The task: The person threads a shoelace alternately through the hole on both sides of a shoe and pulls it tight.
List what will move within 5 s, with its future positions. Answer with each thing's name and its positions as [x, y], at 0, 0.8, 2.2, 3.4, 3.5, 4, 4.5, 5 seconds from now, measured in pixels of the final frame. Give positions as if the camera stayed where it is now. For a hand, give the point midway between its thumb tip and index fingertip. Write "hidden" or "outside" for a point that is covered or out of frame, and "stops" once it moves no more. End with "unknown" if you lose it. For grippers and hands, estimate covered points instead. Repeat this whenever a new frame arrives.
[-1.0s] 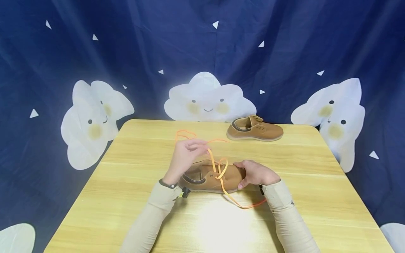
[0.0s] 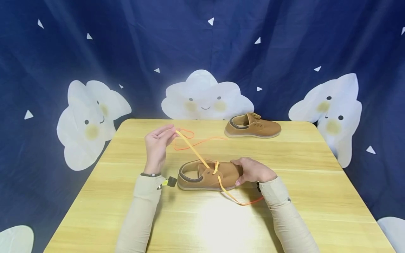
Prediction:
orange shoelace: [215, 170] [215, 170] [216, 171] [228, 166] [228, 165] [225, 162] [219, 169] [221, 169]
left hand: [173, 128] [178, 153] [203, 151] [226, 179] [227, 177] [226, 167] [226, 162] [228, 162]
right hand: [232, 174] [232, 174] [232, 188] [230, 161] [230, 158] [227, 150] [219, 158] [221, 153]

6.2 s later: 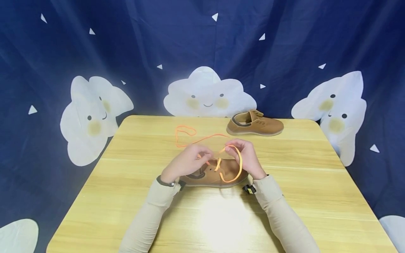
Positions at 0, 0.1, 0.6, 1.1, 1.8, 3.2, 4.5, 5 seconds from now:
left hand: [212, 157] [211, 159] [211, 162] [211, 165] [212, 169] [211, 166] [201, 180] [203, 164]
right hand: [224, 148] [223, 148] [220, 149] [217, 150] [215, 154] [232, 173] stops

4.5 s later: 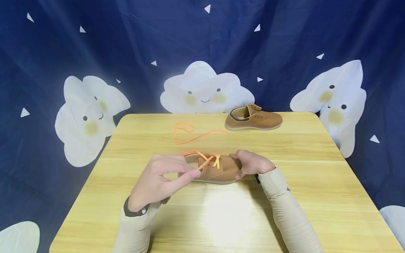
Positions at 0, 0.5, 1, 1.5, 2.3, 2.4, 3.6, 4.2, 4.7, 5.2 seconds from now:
left hand: [196, 178] [200, 161] [211, 172] [206, 168] [207, 162] [208, 163] [206, 165] stops
right hand: [231, 169] [230, 169] [230, 169] [231, 164] [224, 160] [213, 158] [215, 142] [211, 156] [209, 164] [214, 164]

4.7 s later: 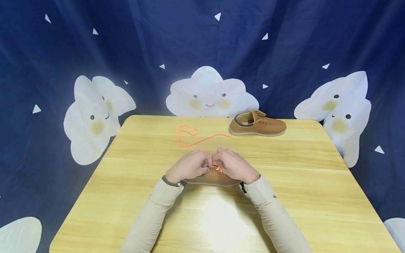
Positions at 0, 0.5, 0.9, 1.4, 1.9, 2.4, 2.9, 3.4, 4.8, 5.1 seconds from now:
left hand: [207, 170] [208, 171] [206, 173] [205, 172] [204, 177] [187, 200] [177, 217] [202, 192] [202, 190] [190, 188]
right hand: [213, 168] [217, 168] [213, 164] [227, 160] [235, 172] [235, 172] [235, 173] [217, 161] [211, 160] [229, 157]

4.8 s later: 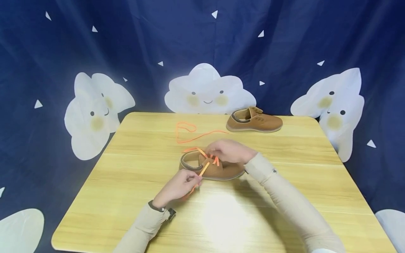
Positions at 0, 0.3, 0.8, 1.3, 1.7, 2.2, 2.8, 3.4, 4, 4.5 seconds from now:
orange shoelace: [209, 162] [209, 161] [209, 161] [209, 159] [209, 159] [209, 156] [212, 153] [212, 159] stops
left hand: [199, 183] [188, 182] [190, 144] [186, 146] [180, 136] [199, 142] [205, 140] [208, 150] stops
right hand: [208, 155] [226, 152] [229, 157] [229, 157] [229, 156] [201, 145] [212, 135] [213, 153] [210, 157] [211, 158]

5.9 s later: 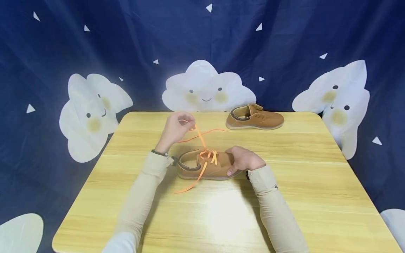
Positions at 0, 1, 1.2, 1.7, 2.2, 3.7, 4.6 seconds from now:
brown leather shoe: [209, 166] [209, 167] [210, 167] [209, 166] [210, 166] [210, 165] [168, 153]
left hand: [193, 122] [203, 142] [205, 148] [201, 146] [200, 147] [188, 167] [146, 156]
right hand: [225, 165] [224, 164] [225, 163] [224, 164] [225, 163] [236, 164] [193, 155]

